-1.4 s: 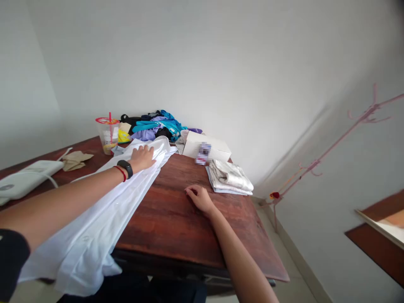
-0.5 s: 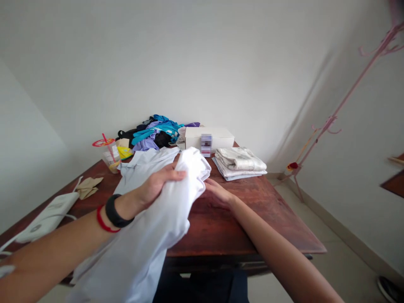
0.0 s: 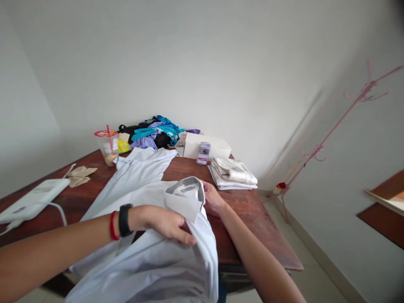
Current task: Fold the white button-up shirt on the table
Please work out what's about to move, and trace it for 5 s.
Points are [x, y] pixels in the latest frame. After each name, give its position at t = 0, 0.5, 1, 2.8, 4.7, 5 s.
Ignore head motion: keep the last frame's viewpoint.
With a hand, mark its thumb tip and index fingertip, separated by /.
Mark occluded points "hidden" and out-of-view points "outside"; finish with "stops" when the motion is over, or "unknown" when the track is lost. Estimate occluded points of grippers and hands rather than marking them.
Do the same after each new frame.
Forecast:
white button-up shirt: [164, 261] [166, 252] [166, 251] [187, 213] [175, 226] [175, 223]
left hand: [197, 239]/[193, 234] [175, 214]/[185, 193] [176, 199]/[177, 192] [166, 220]/[170, 216] unknown
right hand: [192, 191]/[189, 185] [203, 184]/[204, 169] [203, 183]/[203, 177] [196, 189]/[196, 188] [204, 178]/[204, 182] [210, 176]/[212, 177]

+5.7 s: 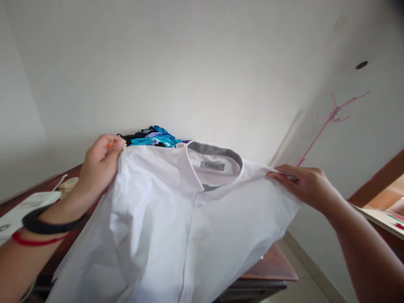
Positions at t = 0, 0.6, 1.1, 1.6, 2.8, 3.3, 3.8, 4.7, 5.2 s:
white button-up shirt: [189, 240] [195, 248] [190, 248] [190, 254] [185, 240] [188, 226] [189, 233] [191, 243] [191, 246]
right hand: [272, 176]/[272, 176] [239, 179]/[249, 185] [229, 192]/[239, 199] [198, 203]/[201, 187] [196, 200]/[197, 189] [199, 202]/[197, 190] [202, 199]/[199, 192] [202, 199]/[202, 204] [202, 199]/[201, 204]

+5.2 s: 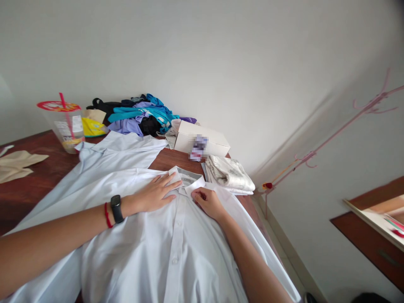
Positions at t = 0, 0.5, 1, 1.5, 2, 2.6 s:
left hand: [174, 196]/[182, 182] [174, 196]/[182, 183] [174, 195]/[181, 182] [174, 194]/[181, 181] [174, 194]/[181, 180] [175, 196]/[180, 174]
right hand: [193, 193]/[192, 198] [194, 194]/[191, 199] [231, 222]/[227, 206] [278, 274]/[280, 281] unknown

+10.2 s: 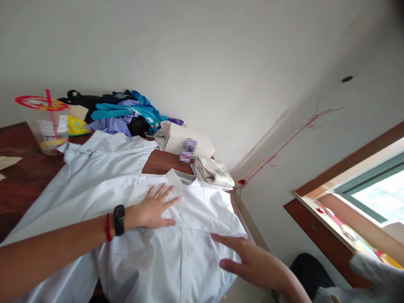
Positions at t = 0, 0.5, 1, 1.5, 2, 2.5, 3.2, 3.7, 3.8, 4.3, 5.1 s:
white button-up shirt: [177, 248] [176, 248] [174, 249] [178, 246] [179, 233] [182, 225] [176, 233] [177, 237] [177, 237] [174, 239] [175, 240]
left hand: [176, 224]/[179, 198] [176, 220]/[179, 198] [169, 230]/[179, 207] [172, 247]/[184, 221] [179, 220]/[187, 200] [179, 221]/[189, 198] [179, 222]/[187, 202] [179, 222]/[192, 201] [179, 223]/[192, 201] [177, 223]/[190, 200] [177, 222]/[186, 197]
right hand: [223, 263]/[214, 235] [212, 207]/[214, 197] [213, 204]/[216, 195] [194, 220]/[194, 202] [183, 206]/[181, 209] [185, 206]/[186, 212] [193, 197]/[190, 202] [189, 201]/[189, 206] [189, 201]/[190, 206] [190, 201]/[188, 203] [190, 204]/[185, 197]

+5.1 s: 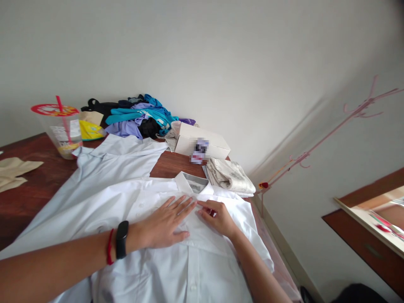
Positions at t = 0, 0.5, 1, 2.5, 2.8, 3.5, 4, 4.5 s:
left hand: [184, 232]/[195, 203] [184, 231]/[196, 202] [184, 232]/[196, 202] [186, 233]/[193, 203] [187, 233]/[193, 204] [187, 233]/[195, 204] [169, 238]/[170, 212] [128, 290]/[125, 244]
right hand: [200, 211]/[195, 203] [199, 213]/[194, 202] [198, 214]/[193, 205] [192, 223]/[189, 202] [191, 224]/[189, 204] [193, 223]/[190, 202] [199, 214]/[193, 208] [200, 212]/[195, 207]

